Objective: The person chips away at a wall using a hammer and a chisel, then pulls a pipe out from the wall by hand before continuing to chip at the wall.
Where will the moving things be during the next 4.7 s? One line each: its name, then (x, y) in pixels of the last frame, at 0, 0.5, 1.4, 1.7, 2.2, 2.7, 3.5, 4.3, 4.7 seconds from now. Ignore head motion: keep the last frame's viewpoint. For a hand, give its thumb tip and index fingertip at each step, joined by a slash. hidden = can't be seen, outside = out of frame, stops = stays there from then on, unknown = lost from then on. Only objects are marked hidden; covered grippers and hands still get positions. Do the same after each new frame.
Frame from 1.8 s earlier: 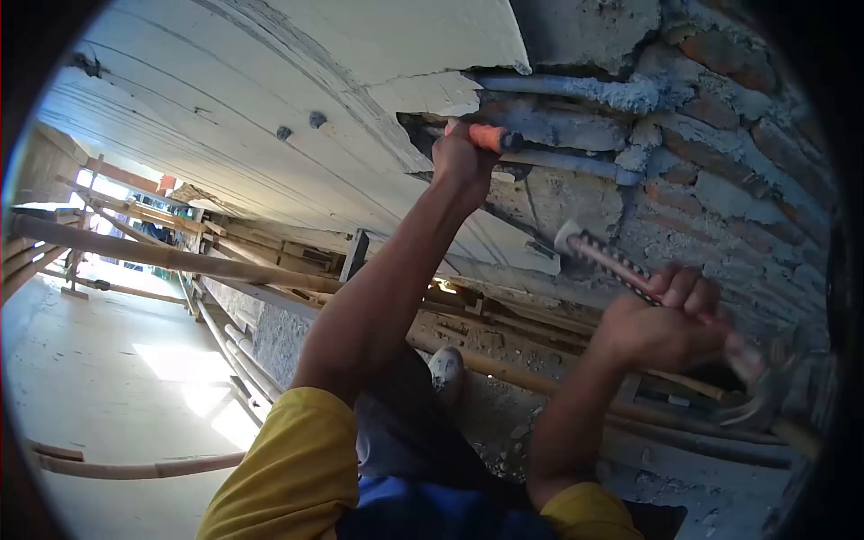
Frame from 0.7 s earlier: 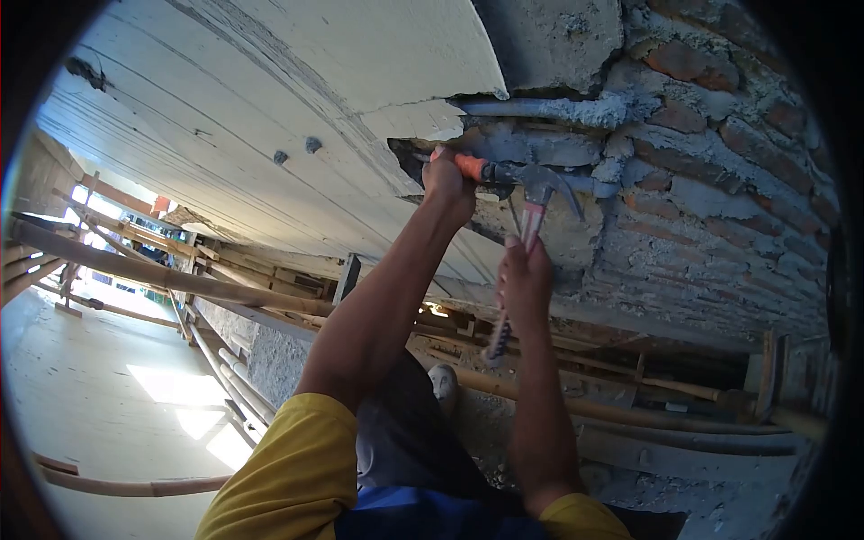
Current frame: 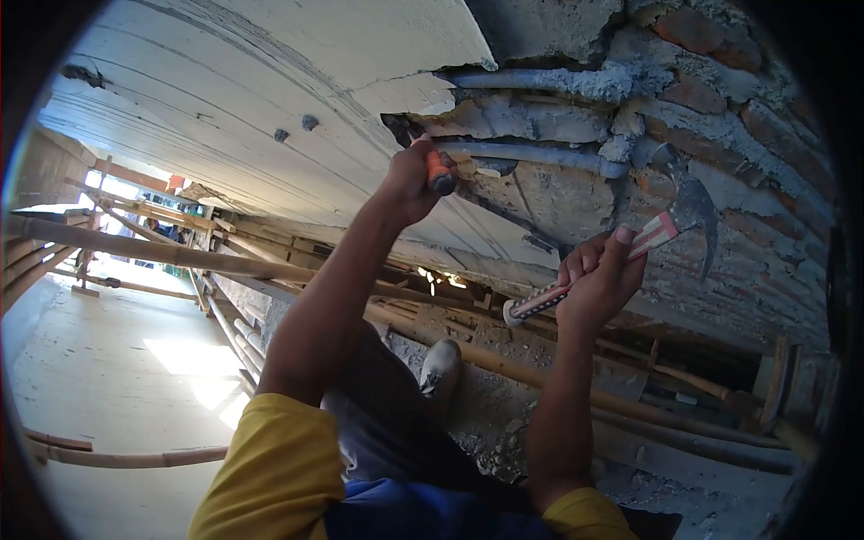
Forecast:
claw hammer with red handle: (641, 240) (660, 248) (461, 192) (401, 177) (375, 173) (365, 178) (358, 187) (528, 301) (530, 301)
chisel with orange grip: (432, 162) (458, 158) (154, 287) (154, 293) (167, 261) (173, 264) hidden (373, 197) (362, 178)
left hand: (432, 138)/(437, 147) (457, 138)/(466, 143) (146, 268)/(157, 270) (149, 276)/(158, 289) (164, 247)/(171, 257) (172, 250)/(172, 251) (180, 245)/(180, 247) (380, 196)/(382, 183) (387, 176)/(390, 163)
right hand: (628, 228)/(610, 248) (654, 232)/(632, 251) (431, 190)/(463, 186) (383, 164)/(402, 170) (366, 161)/(374, 166) (360, 160)/(360, 168) (332, 177)/(326, 199) (500, 331)/(505, 343) (503, 322)/(507, 333)

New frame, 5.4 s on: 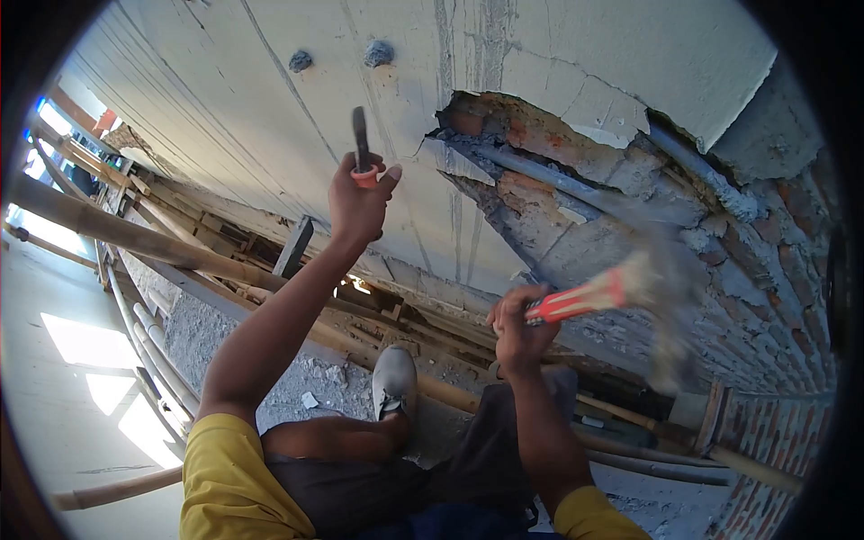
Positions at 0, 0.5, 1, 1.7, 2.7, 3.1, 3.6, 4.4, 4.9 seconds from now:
claw hammer with red handle: (594, 297) (506, 224) (498, 211) (477, 200) (689, 280) (539, 234) (527, 240) (518, 319) (504, 372)
chisel with orange grip: (363, 159) (418, 186) (420, 190) (424, 195) (427, 202) (425, 193) (421, 193) (430, 193) (365, 244)
broken piece of plaster: (456, 161) (452, 160) (456, 164) (451, 162) (449, 163) (453, 164) (448, 165) (462, 192) (394, 256)
left hand: (398, 174)/(381, 171) (412, 146)/(425, 158) (407, 153)/(417, 166) (406, 154)/(419, 166) (417, 165)/(431, 180) (410, 158)/(429, 173) (409, 154)/(429, 166) (428, 160)/(436, 167) (380, 228)/(383, 236)
right hand: (510, 293)/(513, 307) (446, 269)/(455, 287) (445, 263)/(460, 281) (425, 252)/(438, 269) (581, 263)/(605, 263) (509, 288)/(525, 292) (496, 294)/(509, 296) (495, 361)/(507, 364) (489, 385)/(496, 388)

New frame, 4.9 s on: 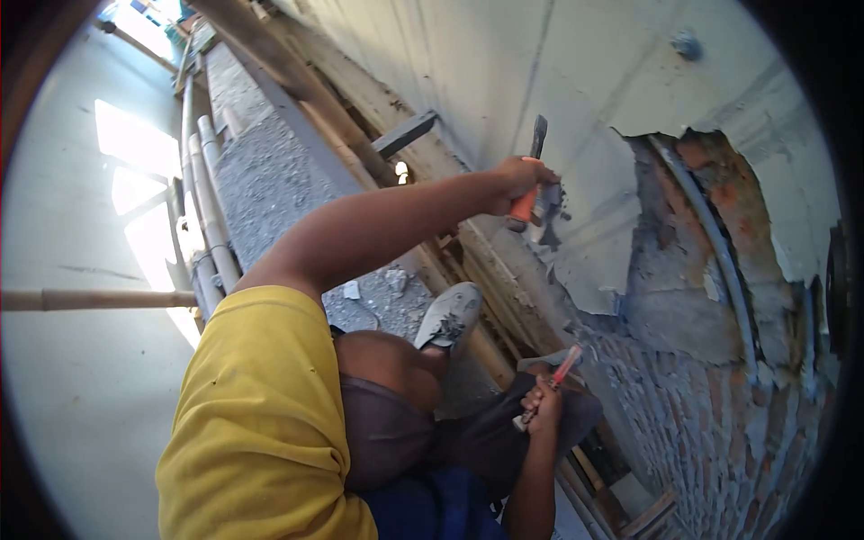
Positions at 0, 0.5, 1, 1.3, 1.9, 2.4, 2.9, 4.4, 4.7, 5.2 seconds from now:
claw hammer with red handle: (560, 371) (552, 354) (551, 351) (553, 353) (566, 353) (718, 401) (652, 393) (597, 335) (570, 338) (619, 344)
chisel with orange grip: (529, 178) (419, 167) (459, 213) (450, 209) (520, 219) (596, 253) (653, 271) (525, 264) stops
broken piece of plaster: (548, 208) (434, 189) (487, 231) (522, 258) hidden hidden hidden hidden hidden hidden
left hand: (557, 175)/(550, 183) (444, 164)/(441, 174) (485, 205)/(475, 217) (478, 207)/(470, 214) (549, 216)/(533, 222) (626, 255)/(609, 253) (679, 272)/(669, 267) (544, 261)/(538, 261) (534, 258)/(529, 261) (537, 257)/(533, 261)
right hand: (541, 376)/(545, 382) (535, 360)/(538, 367) (535, 357)/(536, 364) (537, 357)/(537, 366) (546, 357)/(545, 369) (679, 377)/(676, 386) (612, 408)/(610, 418) (579, 338)/(573, 345) (554, 343)/(549, 353) (601, 346)/(596, 356)

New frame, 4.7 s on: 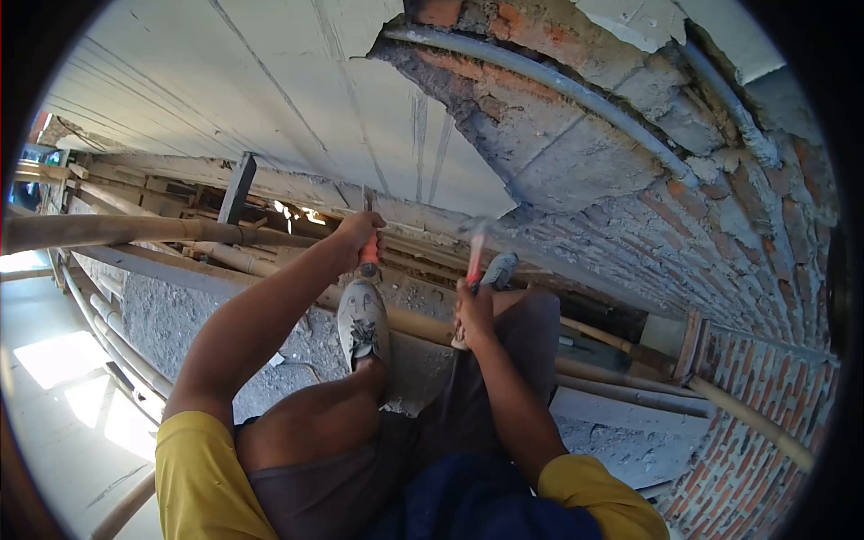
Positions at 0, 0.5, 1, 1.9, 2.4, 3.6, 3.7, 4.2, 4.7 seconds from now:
claw hammer with red handle: (474, 265) (525, 238) (597, 288) (709, 350) (723, 357) (622, 293) (578, 262) (598, 301) (726, 390)
chisel with orange grip: (369, 236) (374, 234) (522, 218) (544, 185) (547, 183) (545, 182) (540, 190) (505, 234) (520, 196)
left hand: (383, 223)/(380, 228) (385, 219)/(386, 225) (526, 195)/(527, 210) (538, 166)/(546, 173) (537, 163)/(546, 172) (535, 163)/(546, 169) (529, 168)/(538, 174) (498, 209)/(507, 223) (515, 177)/(522, 186)
right hand: (462, 280)/(464, 292) (506, 253)/(509, 264) (563, 297)/(565, 308) (658, 301)/(659, 305) (686, 310)/(683, 318) (605, 275)/(605, 286) (541, 293)/(546, 299) (555, 323)/(564, 329) (701, 332)/(691, 341)

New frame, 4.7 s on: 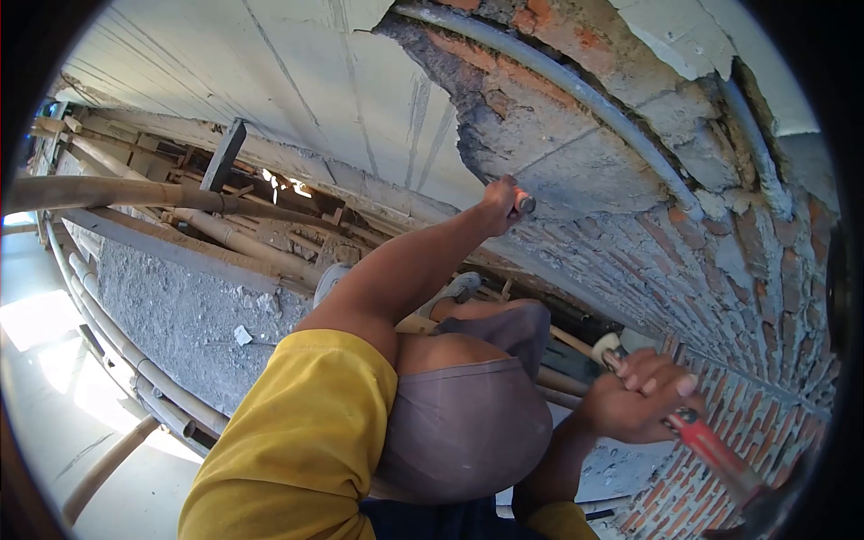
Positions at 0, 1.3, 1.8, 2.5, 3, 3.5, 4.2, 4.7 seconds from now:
claw hammer with red handle: (702, 443) (533, 254) (533, 258) (540, 280) (554, 298) (501, 311) (564, 299) (731, 220)
chisel with orange grip: (514, 198) (509, 190) (511, 190) (513, 194) (513, 194) (500, 209) (489, 188) (300, 266)
left hand: (512, 178)/(517, 189) (510, 169)/(518, 177) (509, 174)/(518, 180) (514, 182)/(516, 187) (517, 181)/(518, 185) (512, 194)/(508, 201) (514, 181)/(499, 183) (301, 290)/(304, 255)
right hand: (687, 381)/(675, 387) (512, 291)/(522, 293) (550, 297)/(555, 303) (511, 318)/(517, 322) (521, 326)/(529, 335) (486, 337)/(496, 343) (546, 336)/(527, 342) (695, 270)/(666, 260)

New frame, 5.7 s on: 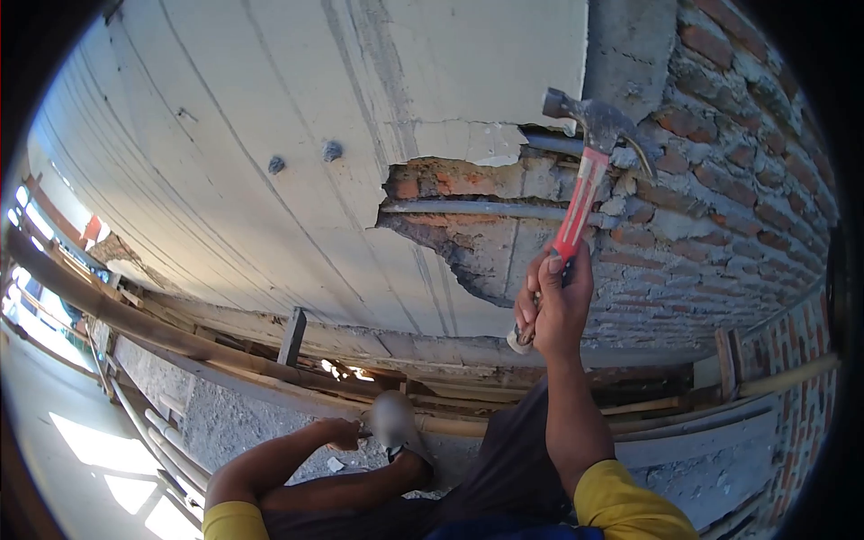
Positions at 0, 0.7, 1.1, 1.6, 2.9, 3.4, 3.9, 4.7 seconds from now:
claw hammer with red handle: (576, 213) (480, 218) (581, 206) (652, 232) (495, 397) (506, 392) (530, 391) (541, 390)
chisel with orange grip: (348, 436) (349, 444) (343, 449) (349, 446) (349, 437) (382, 407) (474, 370) (614, 307)
left hand: (357, 448)/(351, 432) (350, 455)/(347, 440) (344, 459)/(338, 452) (351, 461)/(345, 450) (351, 451)/(344, 436) (379, 423)/(372, 411) (467, 385)/(465, 361) (620, 273)/(625, 281)
right hand: (554, 254)/(546, 250) (483, 235)/(459, 273) (556, 215)/(511, 224) (610, 225)/(547, 212) (480, 410)/(489, 421) (490, 402)/(498, 412) (515, 397)/(519, 406) (533, 392)/(531, 401)

